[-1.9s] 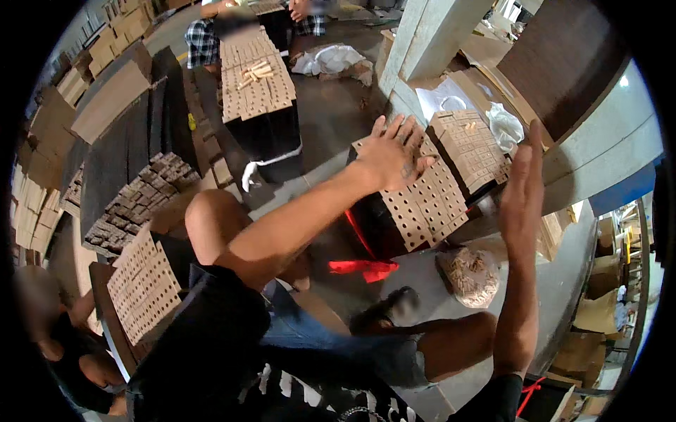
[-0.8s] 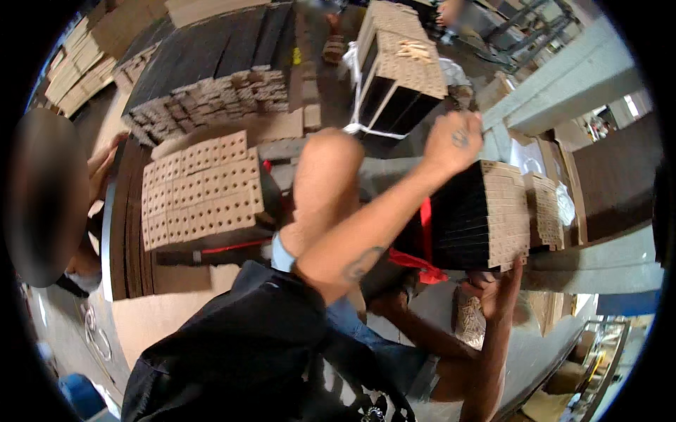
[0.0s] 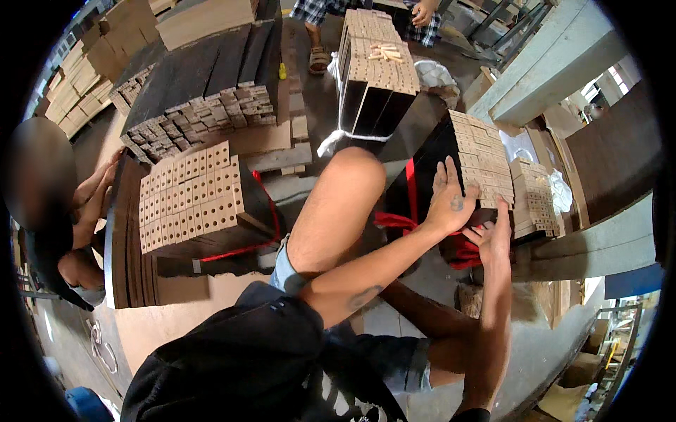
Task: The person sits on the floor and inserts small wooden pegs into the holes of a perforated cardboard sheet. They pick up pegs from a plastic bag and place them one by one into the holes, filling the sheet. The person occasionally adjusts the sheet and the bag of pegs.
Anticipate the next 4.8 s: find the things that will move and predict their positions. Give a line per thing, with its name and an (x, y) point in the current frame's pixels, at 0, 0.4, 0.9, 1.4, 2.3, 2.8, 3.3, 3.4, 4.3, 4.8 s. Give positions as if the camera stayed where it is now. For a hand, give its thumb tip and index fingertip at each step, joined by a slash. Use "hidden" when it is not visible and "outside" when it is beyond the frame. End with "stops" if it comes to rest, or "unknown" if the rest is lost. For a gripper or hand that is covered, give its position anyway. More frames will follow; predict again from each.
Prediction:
black board bundle with red strap: (456, 177) (445, 145) (444, 114) (445, 102) (450, 89) stops
brown drilled board bundle with red strap: (534, 200) (534, 200) (534, 200) (534, 200) (534, 200) (534, 200) (534, 200) (534, 200) (534, 200) (510, 207)
left hand: (473, 187)/(444, 160) (429, 261)/(432, 234) (394, 250)/(400, 229) (400, 259)/(411, 239) (405, 231)/(442, 221) (416, 234)/(450, 213) (315, 203)/(371, 202) (340, 210)/(387, 212) (339, 151)/(412, 175) (396, 174)/(440, 195)
right hand: (497, 198)/(491, 203) (487, 145)/(488, 153) (489, 108)/(489, 118) (489, 99)/(489, 109) (382, 78)/(400, 64) (408, 76)/(424, 63) (378, 141)/(367, 152) (385, 144)/(371, 150) (503, 255)/(497, 250) (496, 256)/(496, 250)

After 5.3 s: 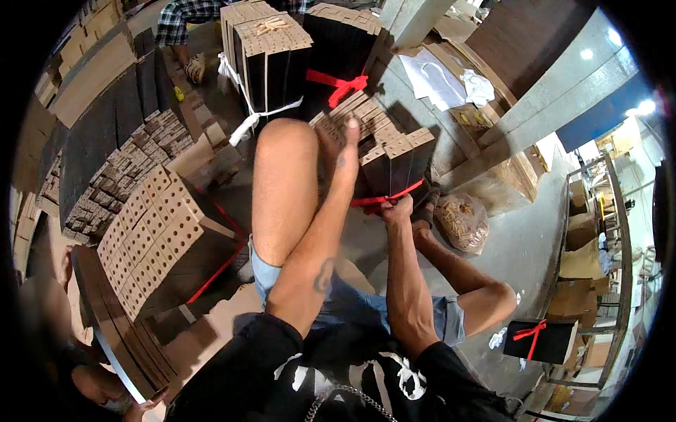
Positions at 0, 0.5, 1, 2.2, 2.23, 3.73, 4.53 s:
brown drilled board bundle with red strap: (380, 148) (382, 137) (409, 167) (451, 176) (451, 177) (455, 171) (447, 153)
left hand: (349, 120)/(338, 125) (366, 138)/(334, 125) (392, 177)/(351, 135) (418, 101)/(416, 98) (417, 102)/(416, 100) (456, 132)/(448, 109) (456, 131)/(434, 135)
right hand: (403, 189)/(398, 186) (415, 200)/(413, 196) (399, 235)/(397, 243) (490, 187)/(470, 172) (488, 188)/(467, 173) (489, 203)/(479, 196) (452, 225)/(459, 221)

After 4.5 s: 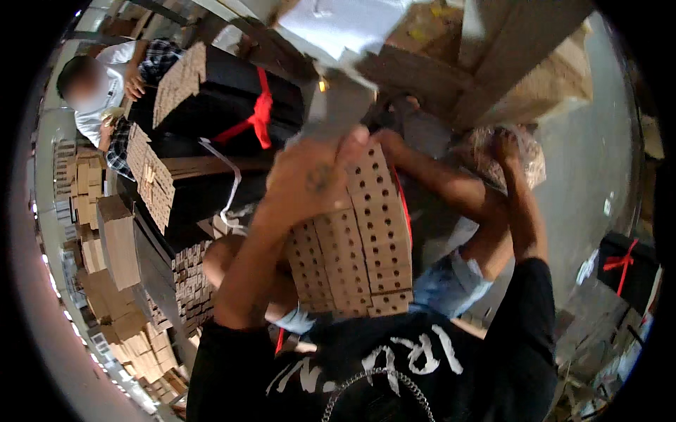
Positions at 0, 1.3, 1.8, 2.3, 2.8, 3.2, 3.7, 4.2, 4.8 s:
handful of wooden pegs: hidden hidden (527, 156) (347, 221) (345, 234) (328, 247) (341, 248) stops
left hand: (358, 141)/(348, 145) (167, 206)/(200, 182) (183, 216)/(207, 193) (273, 240)/(298, 192) (289, 233)/(307, 185) (245, 236)/(286, 186) (219, 225)/(249, 183) (176, 220)/(193, 193) (182, 237)/(190, 216)
right hand: (493, 142)/(500, 131) (495, 145)/(497, 136) (525, 140)/(520, 132) (346, 257)/(311, 231) (340, 275)/(327, 246) (333, 290)/(324, 244) (452, 207)/(448, 157) (424, 216)/(432, 214) (440, 209)/(452, 212)

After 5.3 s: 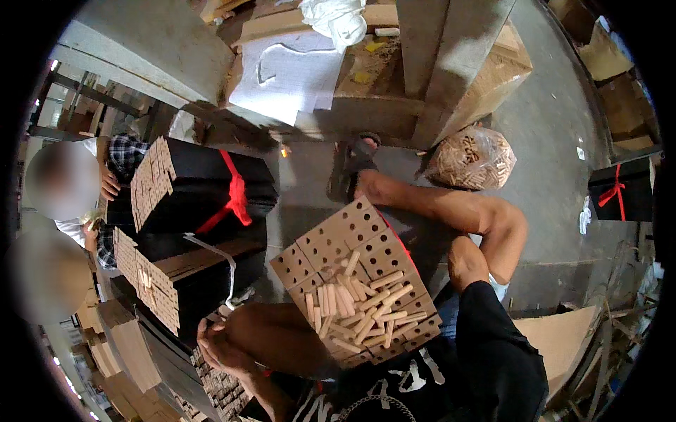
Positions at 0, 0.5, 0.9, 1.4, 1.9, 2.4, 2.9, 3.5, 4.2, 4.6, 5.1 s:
small wooden peg: hidden hidden hidden hidden hidden (356, 246) (247, 258) (276, 250) hidden hidden hidden
small wooden peg: hidden hidden hidden hidden hidden hidden (349, 215) (320, 229) (332, 231) (336, 219) (341, 202)
left hand: (201, 342)/(202, 317) (198, 345)/(199, 318) (199, 343)/(201, 310) (186, 328)/(190, 304) (189, 329)/(187, 304) (310, 288)/(303, 239) (240, 264)/(241, 250) (273, 253)/(268, 249) (295, 253)/(294, 233) (294, 247)/(305, 228) (303, 233)/(318, 220)
right hand: (437, 229)/(447, 226) (412, 241)/(419, 238) (415, 245)/(418, 248) (491, 231)/(488, 232) (482, 220)/(481, 221) (381, 249)/(372, 245) (351, 210)/(332, 197) (311, 215)/(316, 219) (306, 233)/(298, 227) (331, 243)/(300, 247) (338, 193)/(321, 180)

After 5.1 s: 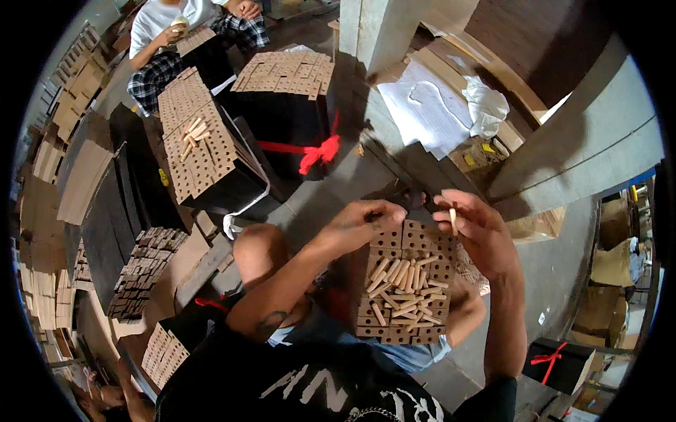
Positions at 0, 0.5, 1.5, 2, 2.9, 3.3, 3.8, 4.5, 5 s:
small wooden peg: (453, 219) (417, 217) (401, 227) stops
left hand: (402, 218)/(402, 218) (395, 213)/(402, 221) (380, 215)/(393, 224) (380, 215)/(391, 225) (375, 216)/(385, 219) (379, 214)/(392, 222) stops
right hand: (455, 214)/(444, 199) (423, 219)/(422, 212) (443, 268)/(433, 245) (421, 234)/(423, 221) (437, 295)/(425, 270) (444, 231)/(446, 220) (445, 242)/(438, 222) (435, 309)/(437, 277) (452, 234)/(459, 222)

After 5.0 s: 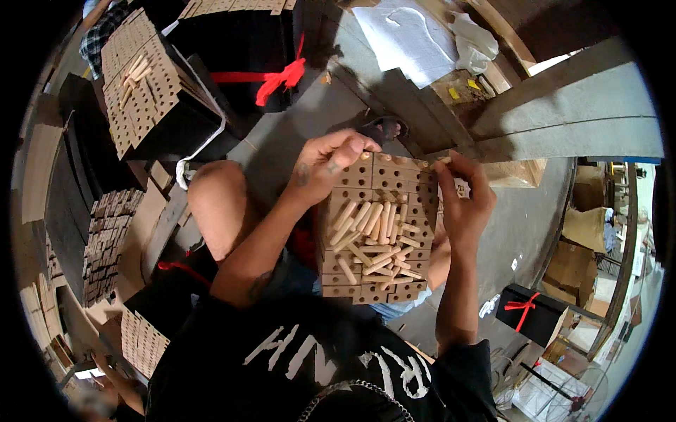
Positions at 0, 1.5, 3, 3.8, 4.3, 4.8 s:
right hand: (441, 168)/(448, 154) (424, 229)/(428, 200) (433, 196)/(437, 183) (416, 172)/(421, 161) (411, 185)/(403, 168) (418, 254)/(410, 234)

